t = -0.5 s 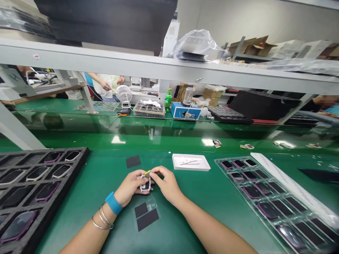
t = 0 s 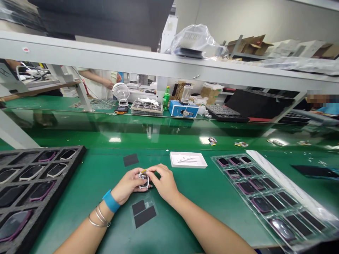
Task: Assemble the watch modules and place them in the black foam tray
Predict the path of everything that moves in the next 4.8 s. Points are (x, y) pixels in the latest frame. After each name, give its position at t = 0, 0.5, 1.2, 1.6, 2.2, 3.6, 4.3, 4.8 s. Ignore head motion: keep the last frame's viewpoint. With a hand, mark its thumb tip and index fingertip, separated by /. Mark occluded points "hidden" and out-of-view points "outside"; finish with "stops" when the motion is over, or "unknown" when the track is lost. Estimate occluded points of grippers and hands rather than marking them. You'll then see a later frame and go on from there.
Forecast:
white watch module with battery: (144, 183) (143, 176) (144, 177) (136, 167) (111, 166) hidden hidden hidden
purple watch module with battery: (212, 141) (212, 141) (212, 141) (212, 141) (212, 141) (201, 142) (196, 129) (176, 178)
left hand: (150, 180)/(148, 175) (144, 173)/(146, 167) (148, 176)/(150, 170) (137, 165)/(137, 158) (115, 168)/(109, 158) unknown
right hand: (148, 172)/(146, 174) (146, 177)/(141, 178) (146, 182)/(143, 166) (140, 190)/(143, 167) (133, 206)/(131, 182) (198, 136)/(202, 136) (191, 130)/(193, 125) (156, 171)/(158, 164)

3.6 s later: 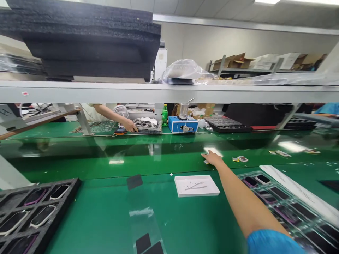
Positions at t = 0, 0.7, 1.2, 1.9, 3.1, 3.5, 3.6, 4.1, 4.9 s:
purple watch module with battery: (207, 161) (202, 150) (191, 246) outside hidden outside (122, 241) (123, 210) (139, 214)
right hand: (202, 154)/(206, 153) (194, 150)/(195, 144) (159, 210)/(162, 198) (152, 233)/(152, 229) outside (145, 236)/(144, 231) (146, 206)/(146, 204) (142, 207)/(144, 205) (179, 182)/(178, 184)

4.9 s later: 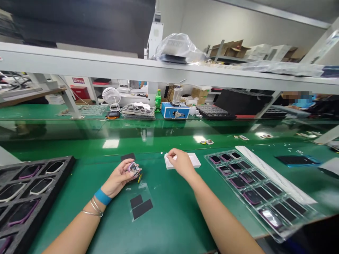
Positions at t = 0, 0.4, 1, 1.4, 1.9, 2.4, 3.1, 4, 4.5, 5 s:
purple watch module with battery: (134, 169) (137, 172) (137, 171) (139, 171) (138, 177) (131, 172) (139, 185) (130, 186) stops
left hand: (135, 172)/(134, 160) (136, 175)/(136, 162) (139, 174)/(137, 163) (140, 175)/(139, 165) (142, 181)/(139, 172) (131, 174)/(131, 165) (140, 185)/(142, 176) (134, 183)/(136, 178) (135, 183)/(136, 179) (138, 181)/(137, 179)
right hand: (169, 156)/(168, 158) (144, 170)/(142, 170) (142, 172)/(139, 174) (142, 167)/(137, 168) (143, 174)/(138, 176) (138, 184)/(138, 177) (144, 174)/(140, 171) (141, 195)/(139, 196) (141, 195)/(141, 197) (139, 183)/(141, 184)

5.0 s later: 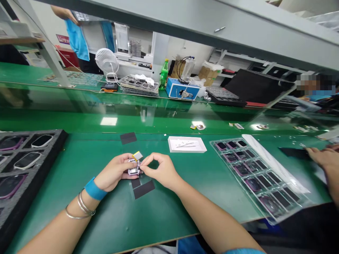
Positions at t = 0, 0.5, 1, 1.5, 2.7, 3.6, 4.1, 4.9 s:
purple watch module with battery: (134, 168) (135, 169) (136, 169) (137, 168) (65, 165) hidden hidden hidden
white watch module with battery: (200, 127) (200, 127) (200, 127) (200, 127) (200, 127) (192, 124) (189, 123) (164, 174)
left hand: (141, 164)/(139, 161) (142, 164)/(140, 163) (142, 163)/(141, 160) (142, 164)/(142, 158) (60, 167)/(73, 147) unknown
right hand: (142, 166)/(144, 167) (139, 169)/(141, 165) (140, 162)/(143, 155) (142, 162)/(138, 164) (141, 163)/(140, 149) (178, 123)/(177, 117) (185, 127)/(186, 121) (148, 171)/(142, 165)

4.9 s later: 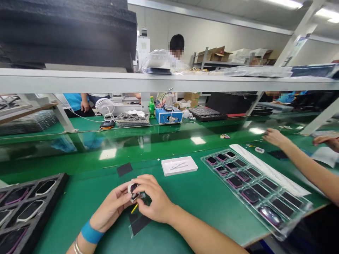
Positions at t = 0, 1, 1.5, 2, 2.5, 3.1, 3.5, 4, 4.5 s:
white watch module with battery: (133, 191) (139, 189) (134, 189) (130, 188) (130, 188) (132, 188) (124, 184) (133, 195) (131, 198)
left hand: (132, 192)/(138, 181) (135, 191)/(135, 180) (134, 190)/(133, 180) (132, 190)/(132, 179) (134, 193)/(134, 181) (136, 192)/(134, 180) (127, 186)/(127, 176) (136, 197)/(139, 185) (140, 195)/(142, 191)
right hand: (140, 199)/(133, 193) (136, 196)/(138, 194) (159, 167)/(159, 169) (158, 169)/(156, 169) (141, 187)/(139, 188) (139, 190)/(137, 191) (136, 193)/(138, 187) (141, 188)/(138, 180) (139, 189)/(134, 185)

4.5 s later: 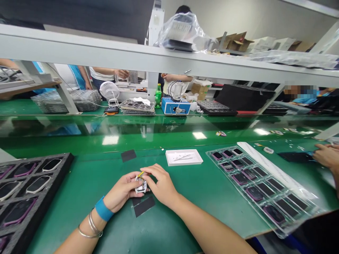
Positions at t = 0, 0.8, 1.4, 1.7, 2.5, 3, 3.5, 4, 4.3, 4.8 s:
white watch module with battery: (140, 185) (127, 190) (126, 190) (132, 184) (135, 186) (134, 186) (133, 186) (136, 185) (138, 183) (137, 180)
small black adhesive pad: hidden hidden (144, 176) (139, 180) hidden hidden hidden hidden hidden hidden
left hand: (145, 181)/(147, 178) (133, 184)/(135, 182) (133, 183)/(135, 180) (139, 176)/(139, 174) (142, 178)/(141, 177) (141, 178)/(141, 178) (141, 178)/(141, 175) (142, 179)/(143, 176) (143, 184)/(144, 175) (138, 178)/(142, 172)
right hand: (145, 175)/(139, 171) (138, 194)/(137, 194) (147, 174)/(148, 177) (143, 180)/(146, 180) (139, 184)/(141, 179) (138, 185)/(139, 181) (138, 184)/(136, 182) (143, 174)/(141, 174) (144, 172)/(142, 173) (140, 178)/(135, 181)

